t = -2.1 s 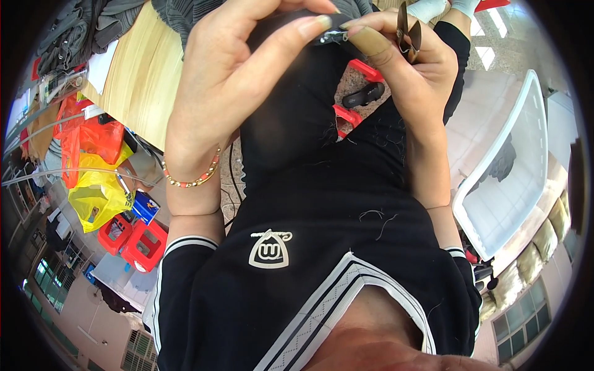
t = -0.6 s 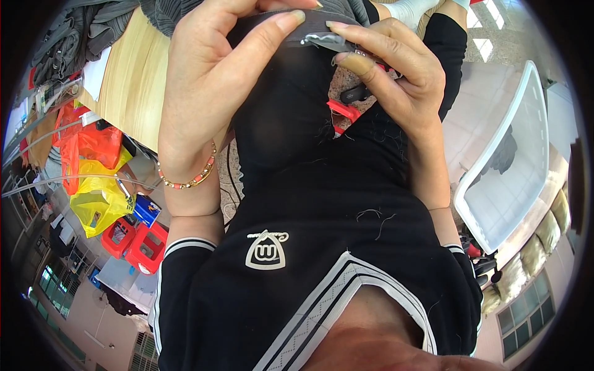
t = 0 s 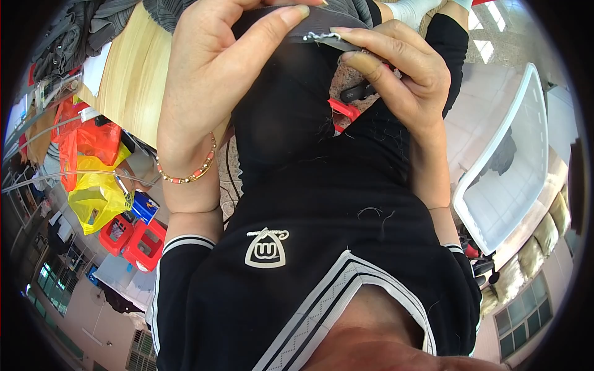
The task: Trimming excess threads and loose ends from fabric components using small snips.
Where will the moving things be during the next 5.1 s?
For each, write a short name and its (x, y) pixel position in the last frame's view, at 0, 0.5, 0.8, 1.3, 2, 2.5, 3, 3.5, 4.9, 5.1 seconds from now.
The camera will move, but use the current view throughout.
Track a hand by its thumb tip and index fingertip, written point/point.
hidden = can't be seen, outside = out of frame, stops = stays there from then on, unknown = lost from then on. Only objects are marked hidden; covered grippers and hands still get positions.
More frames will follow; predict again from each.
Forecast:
small metal thread snips: (348, 46) (347, 48) (346, 43) (351, 41) (344, 39) (426, 21) (477, 21) (366, 33) (337, 52) (335, 52)
grey pleated garment: (320, 20) (315, 18) (318, 16) (321, 15) (320, 13) (303, 15) (343, 17) (307, 8) (303, 28) (300, 31)
left hand: (283, 11)/outside (285, 7)/outside (284, 3)/outside (297, 6)/outside (298, 3)/outside outside (291, 16)/(301, 13) outside (256, 7)/outside outside
right hand: (353, 62)/(343, 30) (339, 64)/(340, 28) (336, 59)/(336, 27) (342, 60)/(342, 27) (341, 51)/(337, 23) (387, 25)/(381, 14) (440, 20)/(435, 19) (353, 47)/(352, 4) (336, 69)/(326, 25) (338, 69)/(327, 27)

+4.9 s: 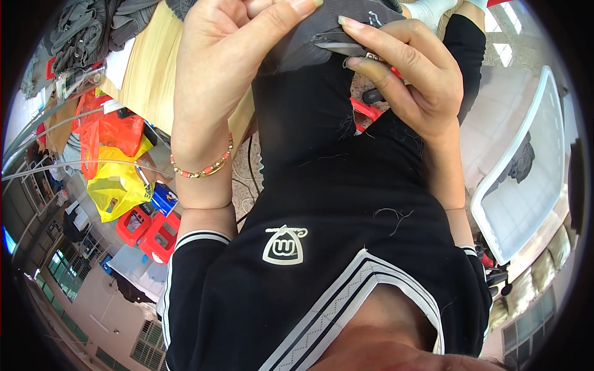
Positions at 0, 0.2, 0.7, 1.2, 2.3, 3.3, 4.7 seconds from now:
small metal thread snips: (355, 49) (353, 50) (355, 47) (353, 45) (471, 16) (392, 48) (359, 53)
grey pleated garment: (320, 26) (316, 29) (322, 28) (319, 29) (374, 21) hidden (305, 33)
left hand: (275, 6)/outside outside (292, 0)/outside outside (320, 16)/(330, 1) unknown
right hand: (354, 66)/(342, 23) (357, 66)/(343, 26) (361, 66)/(346, 28) (363, 61)/(354, 25) (436, 15)/outside (377, 66)/(382, 22) (359, 68)/(348, 30)

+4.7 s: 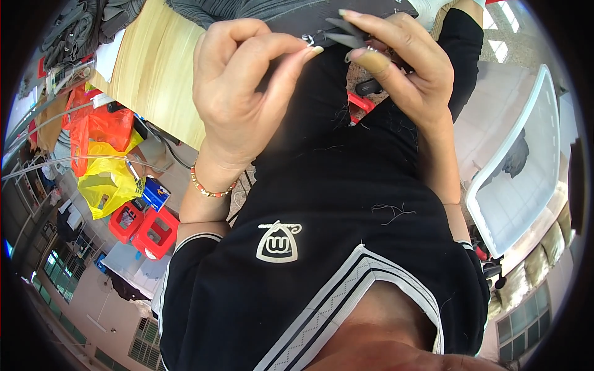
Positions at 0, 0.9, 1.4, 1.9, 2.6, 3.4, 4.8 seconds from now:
small metal thread snips: (357, 39) (334, 46) (336, 50) (335, 49) (377, 34) (356, 51) (356, 51)
grey pleated garment: (302, 17) (292, 18) (291, 20) (291, 22) (306, 27) (304, 16) (310, 18)
left hand: (302, 54)/(294, 46) (305, 70)/(295, 60) (303, 78)/(294, 65) (303, 78)/(293, 66) (257, 40)/(248, 22) (246, 12)/outside (246, 8)/outside
right hand: (357, 55)/(347, 15) (334, 59)/(315, 23) (337, 64)/(316, 26) (334, 66)/(318, 20) (358, 50)/(361, 7) (341, 73)/(341, 26) (345, 67)/(344, 22)

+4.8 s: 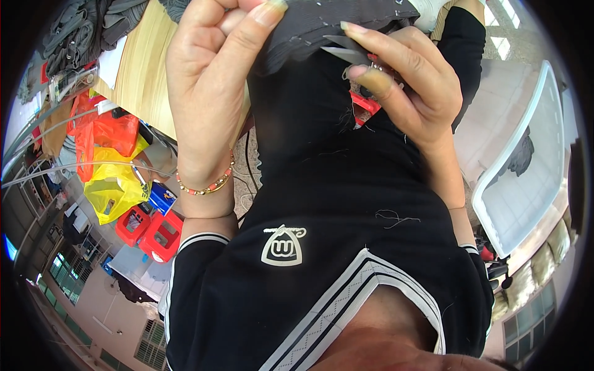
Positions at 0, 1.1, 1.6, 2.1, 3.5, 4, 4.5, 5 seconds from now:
small metal thread snips: (359, 56) (451, 16) (403, 37) (369, 65) (399, 10) outside (380, 8) (379, 5)
grey pleated garment: (311, 23) (327, 21) (302, 46) (301, 34) (328, 23) outside outside outside
left hand: (246, 15)/outside outside (253, 97)/(250, 65) (233, 62)/(238, 41) (281, 17)/outside outside outside outside
right hand: (348, 72)/(346, 27) (424, 27)/(416, 15) (369, 49)/(368, 8) (355, 85)/(350, 31) (361, 26)/(362, 9) outside (363, 27)/outside (372, 24)/outside

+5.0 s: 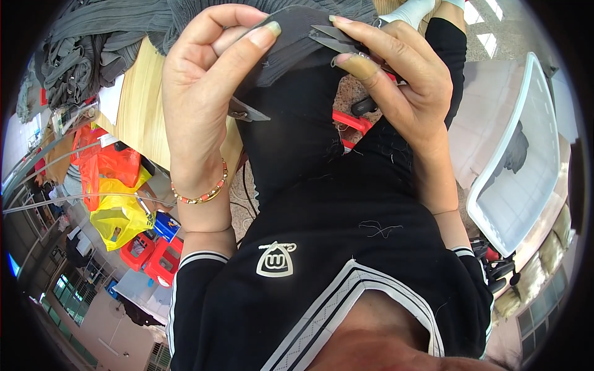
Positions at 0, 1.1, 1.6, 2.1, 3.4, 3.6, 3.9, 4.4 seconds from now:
small metal thread snips: (348, 45) (317, 58) (313, 59) (312, 48) (286, 73) (284, 68) (287, 69) (290, 77)
grey pleated garment: (290, 37) (281, 37) (277, 41) (237, 67) (248, 58) (242, 61) (187, 107) (250, 50)
left hand: (245, 36)/(242, 16) (254, 32)/(254, 3) (256, 33)/(255, 5) (217, 91)/(195, 50) (202, 88)/(213, 62) (195, 87)/(213, 56) (162, 132)/(143, 98) (211, 70)/(217, 30)
right hand: (344, 65)/(338, 23) (323, 79)/(305, 35) (324, 75)/(305, 40) (322, 64)/(307, 33) (289, 93)/(263, 59) (290, 86)/(267, 58) (291, 90)/(262, 57) (299, 92)/(268, 58)

